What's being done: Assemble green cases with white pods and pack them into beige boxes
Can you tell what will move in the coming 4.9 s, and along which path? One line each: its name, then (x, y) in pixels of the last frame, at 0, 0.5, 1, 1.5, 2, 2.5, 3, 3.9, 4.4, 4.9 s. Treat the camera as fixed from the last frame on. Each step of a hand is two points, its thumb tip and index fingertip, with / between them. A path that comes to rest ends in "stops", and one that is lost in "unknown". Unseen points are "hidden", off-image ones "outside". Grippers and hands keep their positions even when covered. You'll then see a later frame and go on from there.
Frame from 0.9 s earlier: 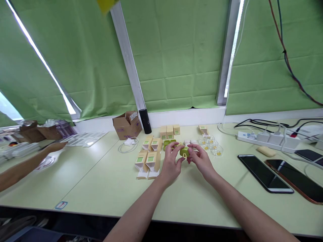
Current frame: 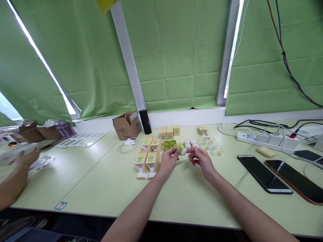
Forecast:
green case lid: (181, 149) (177, 146) (176, 146) (173, 145) (170, 144) (171, 144) (173, 145) (176, 147) stops
white pod: (184, 151) (180, 149) (179, 148) (177, 146) (173, 144) (174, 145) (176, 147) (179, 149) stops
clear case with yellow flower: (217, 152) (212, 149) (202, 158) (191, 157) (190, 147) (187, 150) (184, 155) (182, 152) stops
left hand: (181, 149)/(181, 154) (175, 146)/(176, 155) (174, 146)/(175, 156) (171, 144)/(174, 152) (167, 143)/(171, 150) (169, 144)/(172, 148) (172, 145)/(174, 150) (174, 146)/(177, 150) stops
right hand: (194, 146)/(188, 153) (213, 149)/(209, 146) (209, 159)/(206, 160) (191, 162)/(190, 153) (196, 144)/(189, 141) (188, 154)/(189, 146) (184, 158)/(185, 149) (185, 152)/(185, 150) stops

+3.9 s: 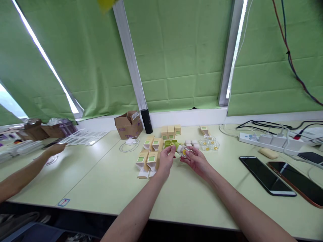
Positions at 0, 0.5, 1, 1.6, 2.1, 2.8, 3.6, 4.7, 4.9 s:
green case lid: (177, 147) (178, 148) (178, 148) (179, 148) (180, 148) (180, 148) (182, 147) stops
left hand: (176, 146)/(178, 150) (177, 147)/(179, 150) (178, 147)/(179, 150) (179, 147)/(180, 151) (179, 148)/(181, 150) (180, 148)/(182, 152) (177, 147)/(178, 144) (184, 152)/(181, 144) (184, 153)/(178, 141)
right hand: (186, 152)/(187, 149) (186, 152)/(187, 149) (186, 152)/(186, 149) (186, 152)/(187, 149) (186, 152)/(187, 149) (185, 152)/(186, 149) (185, 152)/(185, 144) (187, 150)/(186, 142) (189, 148)/(188, 142)

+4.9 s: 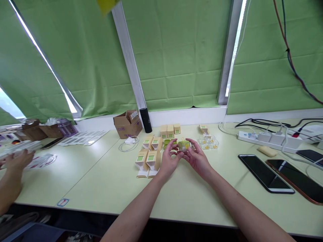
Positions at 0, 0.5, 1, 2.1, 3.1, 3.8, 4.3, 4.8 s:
green case lid: (183, 145) (191, 142) (186, 145) (176, 148) (183, 158) stops
clear case with yellow flower: (185, 147) (192, 145) (187, 147) (179, 149) (184, 163) stops
beige box with green label: (203, 128) (203, 128) (203, 128) (203, 128) (203, 128) (200, 126) (180, 116) (170, 135)
left hand: (184, 152)/(177, 140) (179, 148)/(177, 143) (182, 150)/(179, 143) (180, 154)/(178, 143) (186, 160)/(185, 149) (174, 147)/(176, 148) (176, 147)/(178, 144) (175, 146)/(176, 139)
right hand: (188, 147)/(187, 141) (195, 145)/(190, 146) (191, 148)/(191, 143) (191, 146)/(193, 142) (205, 131)/(206, 133) (204, 128)/(207, 125) (193, 133)/(197, 118) (189, 156)/(184, 142)

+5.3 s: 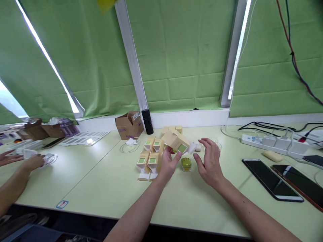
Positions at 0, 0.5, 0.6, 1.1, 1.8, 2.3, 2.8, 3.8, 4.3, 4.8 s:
beige box with green label: (176, 142) (188, 154) (188, 155) (187, 155) (188, 152) (181, 141) (187, 148) stops
left hand: (181, 152)/(177, 144) (180, 156)/(182, 149) (179, 156)/(182, 150) (180, 156)/(183, 154) (185, 159)/(182, 144) (179, 149)/(172, 139) (181, 149)/(173, 142) (186, 157)/(183, 147) (185, 156)/(182, 146) (184, 155)/(182, 146)
right hand: (196, 154)/(198, 142) (197, 159)/(194, 141) (195, 159)/(193, 142) (194, 161)/(190, 148) (193, 159)/(193, 146) (194, 158)/(194, 143) (193, 156)/(190, 146) stops

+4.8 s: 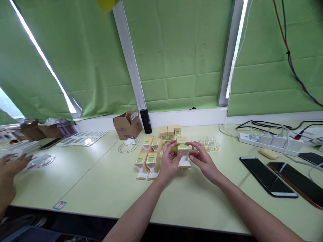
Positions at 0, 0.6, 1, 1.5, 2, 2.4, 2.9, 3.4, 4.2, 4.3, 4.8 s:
left hand: (182, 154)/(180, 145) (183, 154)/(181, 146) (184, 155)/(182, 148) (184, 156)/(182, 148) (192, 169)/(183, 142) (186, 160)/(181, 142) (183, 156)/(179, 144) (181, 153)/(178, 145) (181, 153)/(178, 146) (181, 153)/(178, 146) (184, 157)/(178, 146)

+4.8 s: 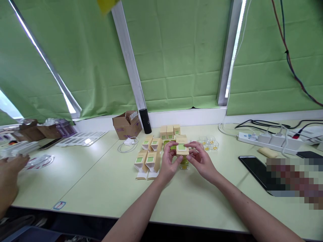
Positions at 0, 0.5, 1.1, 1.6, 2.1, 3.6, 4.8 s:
clear case with yellow flower: (184, 166) (184, 166) (184, 166) (184, 166) (184, 166) (184, 166) (190, 162)
beige box with green label: (182, 146) (182, 146) (182, 146) (182, 146) (182, 146) (172, 141) (178, 152)
left hand: (183, 156)/(178, 145) (184, 155)/(178, 146) (183, 154)/(178, 146) (182, 154)/(178, 147) (182, 154)/(178, 147) (175, 148)/(167, 140) (176, 157)/(174, 147)
right hand: (188, 155)/(186, 147) (188, 154)/(186, 147) (188, 154)/(185, 147) (188, 153)/(185, 147) (188, 153)/(185, 148) (181, 170)/(179, 149) (193, 162)/(189, 151)

